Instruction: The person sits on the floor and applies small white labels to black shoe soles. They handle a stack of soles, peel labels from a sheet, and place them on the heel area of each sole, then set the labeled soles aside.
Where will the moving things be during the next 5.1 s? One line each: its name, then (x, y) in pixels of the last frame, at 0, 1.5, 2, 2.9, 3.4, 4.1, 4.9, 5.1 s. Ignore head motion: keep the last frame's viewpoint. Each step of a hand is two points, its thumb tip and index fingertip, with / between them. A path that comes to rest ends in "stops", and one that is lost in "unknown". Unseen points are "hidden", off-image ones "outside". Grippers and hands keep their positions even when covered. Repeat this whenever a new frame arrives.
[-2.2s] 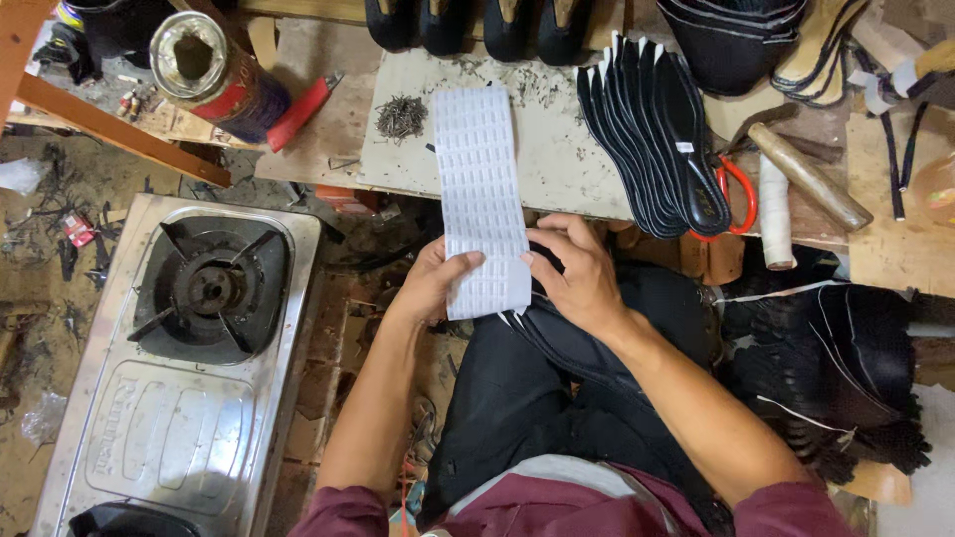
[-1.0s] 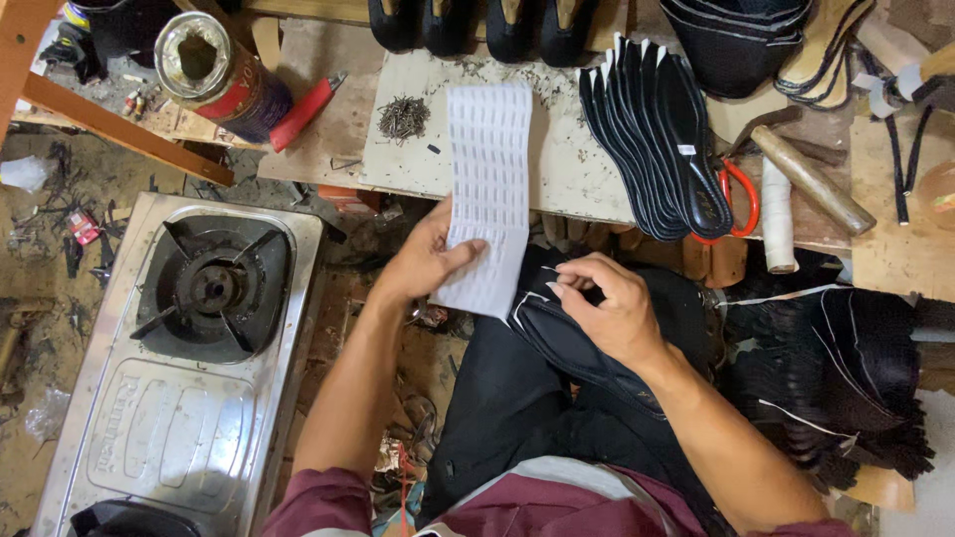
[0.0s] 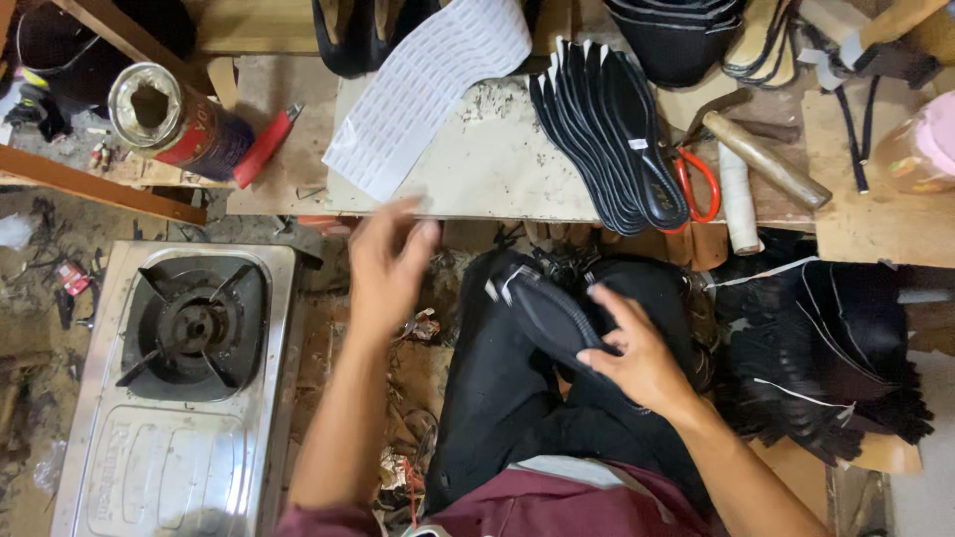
small bunch of black soles: (555, 318) (549, 321) (549, 324) (549, 305) (554, 316) (558, 315) (646, 143) (615, 145)
small white label: (588, 277) (585, 294) (598, 295) (612, 313) (581, 346) (586, 344) hidden hidden
left hand: (427, 235)/(417, 209) (549, 336)/(558, 346) (554, 353)/(555, 347) (527, 335)/(540, 311) (562, 341)/(560, 325) (564, 347)/(565, 326) (553, 362)/(559, 324) (542, 355)/(550, 322)
right hand: (583, 355)/(597, 283) (575, 345)/(592, 300) (582, 347)/(609, 304) (597, 361)/(617, 320) (589, 349)/(593, 340) (586, 347)/(607, 315) (640, 158)/(647, 140) (607, 167)/(653, 111)

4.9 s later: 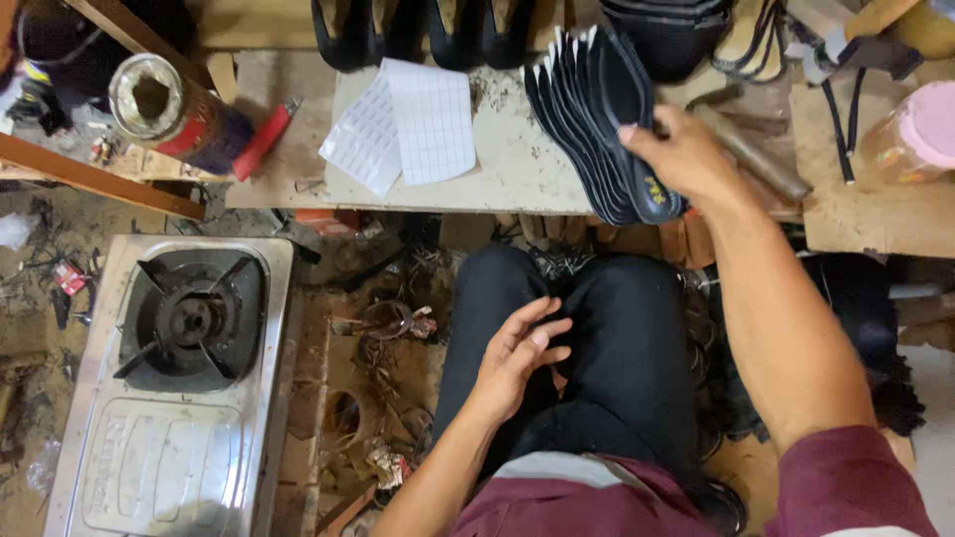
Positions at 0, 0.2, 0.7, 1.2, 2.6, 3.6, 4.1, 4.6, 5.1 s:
small bunch of black soles: (630, 119) (600, 123) hidden hidden hidden hidden hidden hidden hidden
stack of black soles with white labels: (585, 131) (584, 129) (555, 138) (579, 291) (618, 391) (715, 402) outside outside outside
left hand: (542, 337)/(548, 301) (531, 331)/(539, 300) (517, 300)/(513, 266) (585, 350)/(560, 268) (564, 420)/(580, 344) (732, 428)/(709, 389) (706, 433)/(715, 407) (708, 429)/(719, 406) (701, 431)/(709, 406)
right hand: (625, 136)/(633, 120) (594, 146)/(638, 92) (549, 185)/(581, 94) (569, 381)/(613, 295) (650, 434)/(672, 362) (744, 463)/(783, 425) outside outside outside

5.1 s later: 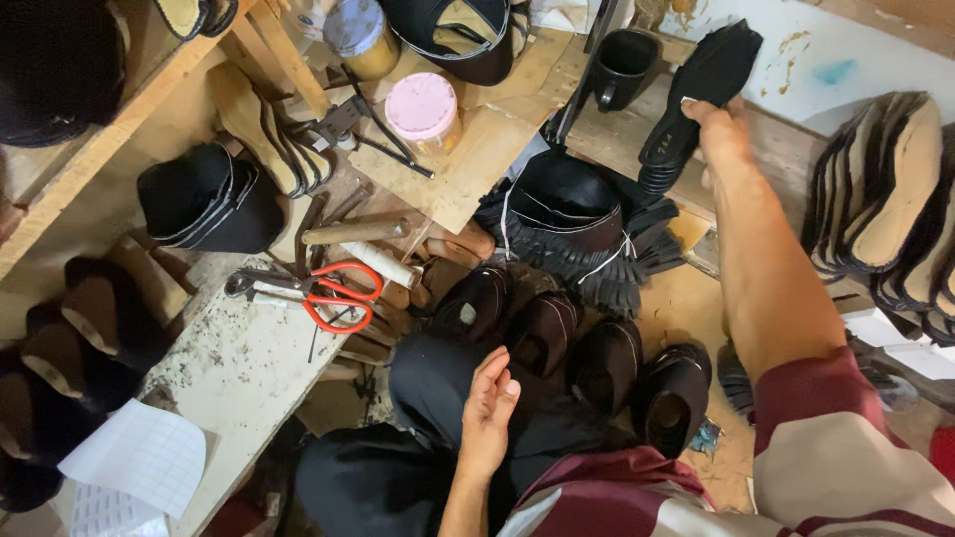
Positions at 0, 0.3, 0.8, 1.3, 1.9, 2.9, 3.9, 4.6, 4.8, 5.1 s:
stack of black soles with gold print: (876, 182) (876, 182) (876, 182) (888, 185) (896, 160) (414, 407) (373, 432) (338, 433) (328, 436) (329, 437)
left hand: (513, 383)/(509, 356) (516, 380)/(511, 354) (510, 388)/(507, 360) (512, 397)/(508, 368) (508, 401)/(502, 372) (477, 414)/(415, 366) (406, 485)/(324, 450) (402, 445)/(382, 433) (391, 441)/(376, 432) (382, 435)/(382, 426)
right hand: (681, 101)/(704, 75) (686, 81)/(728, 48) (709, 136)/(773, 84) (805, 264)/(809, 217) (817, 220)/(827, 163) (513, 485)/(499, 402) (454, 424)/(391, 368) (378, 444)/(362, 377) (359, 430)/(346, 371) (351, 429)/(336, 373)

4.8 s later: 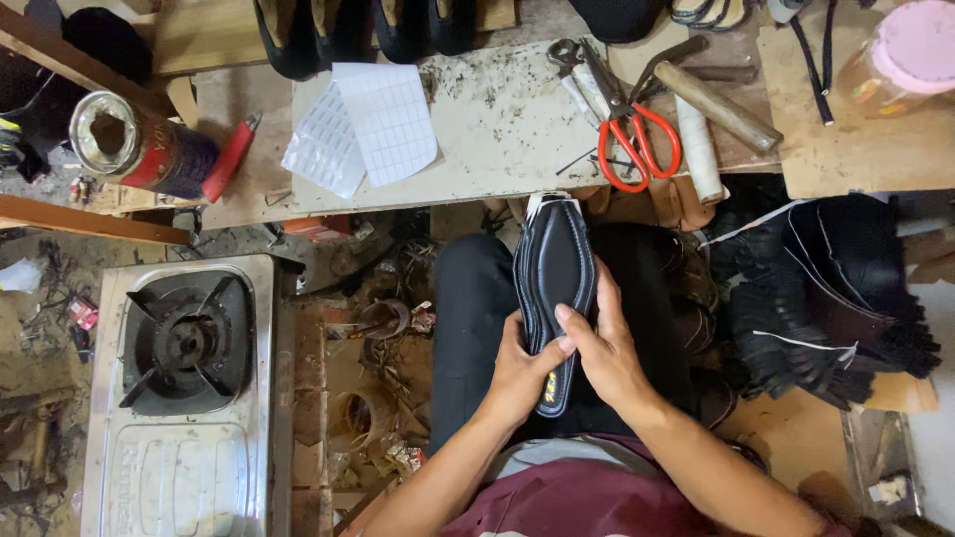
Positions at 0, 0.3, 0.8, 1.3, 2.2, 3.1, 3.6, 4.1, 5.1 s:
stack of black soles with gold print: (554, 295) (537, 290) (522, 261) (491, 111) (484, 41) (502, 51) (520, 169) (539, 335) (534, 333)
left hand: (569, 341)/(542, 312) (557, 324)/(540, 309) (545, 302)/(534, 273) (505, 149)/(502, 142) (481, 98)/(453, 90) (492, 118)/(478, 100) (511, 250)/(494, 208) (552, 359)/(533, 326) (535, 399)/(507, 348)
right hand: (564, 310)/(590, 254) (543, 297)/(566, 241) (531, 266)/(547, 202) (494, 114)/(514, 68) (500, 40)/(529, 4) (504, 77)/(546, 24) (524, 204)/(545, 140) (544, 388)/(564, 314) (553, 356)/(570, 307)

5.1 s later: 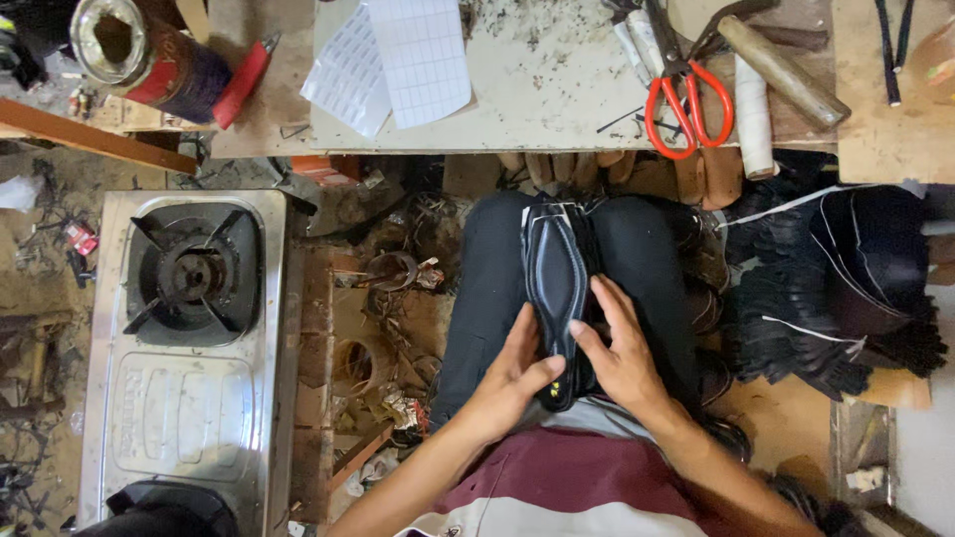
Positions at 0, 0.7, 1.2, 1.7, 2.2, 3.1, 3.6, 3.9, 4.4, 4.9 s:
white label sheet: (394, 66) (394, 66) (394, 66) (394, 66) (394, 66) (394, 66) (417, 132) (456, 212) (481, 256) (494, 240)
stack of black soles with gold print: (558, 298) (590, 240) (528, 4) outside outside stops
red-handled scissors: (680, 90) (680, 90) (680, 90) (680, 90) (670, 80) (792, 22) (817, 9) stops
left hand: (554, 364)/(527, 311) (554, 335)/(529, 262) (527, 77)/(499, 55) (533, 30)/(506, 3) (498, 58)/(471, 24) (330, 62)/(284, 23) (391, 170)/(390, 163) (435, 262)/(445, 236) (439, 242)/(452, 225) (472, 261)/(470, 241)
right hand: (574, 324)/(597, 276) (579, 304)/(629, 217) (527, 27)/outside (557, 24)/outside (642, 92)/(664, 43) (743, 32)/outside (492, 202)/(490, 157) (475, 175)/(472, 139) (502, 203)/(497, 172) (508, 235)/(505, 210)

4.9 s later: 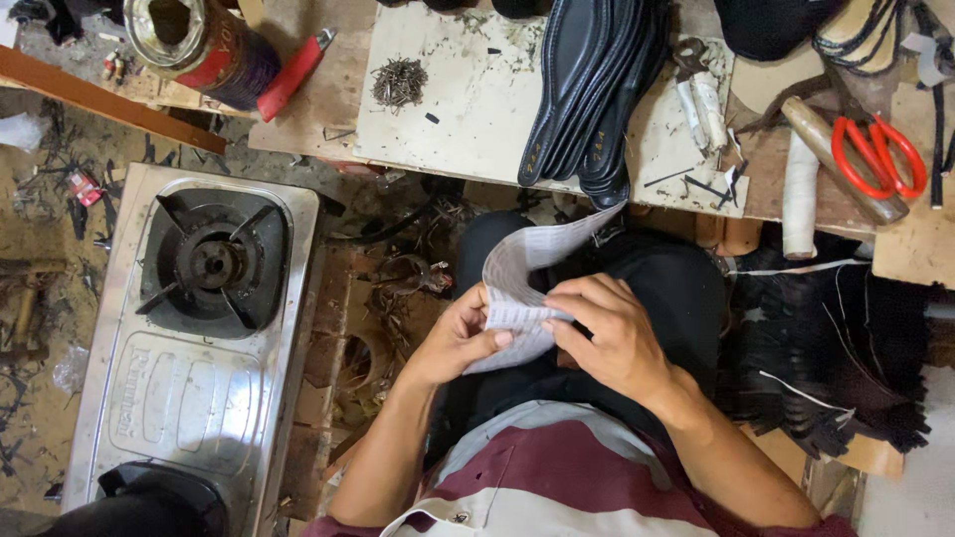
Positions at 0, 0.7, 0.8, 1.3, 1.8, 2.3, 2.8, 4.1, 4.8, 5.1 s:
white label sheet: (518, 291) (506, 283) (506, 286) (528, 299) (535, 300) (493, 228) outside stops
single black sole: hidden hidden hidden hidden hidden hidden hidden (617, 207) (621, 218) (583, 219)
small white label: hidden hidden hidden hidden hidden (591, 352) (599, 357) (624, 237) (622, 249) (590, 246)
left hand: (506, 334)/(506, 313) (509, 282)/(512, 286) (510, 284)/(513, 288) (517, 287)/(528, 280) (534, 288)/(538, 288) (472, 253)/(474, 208) outside (616, 260)/(614, 227) (614, 275)/(614, 243) (582, 245)/(580, 253)
right hand: (548, 325)/(550, 300) (521, 304)/(518, 289) (522, 307)/(519, 294) (556, 326)/(557, 292) (565, 325)/(558, 302) (605, 358)/(612, 315) (611, 360)/(616, 317) (640, 241)/(697, 181) (623, 250)/(705, 190) (616, 286)/(702, 220)

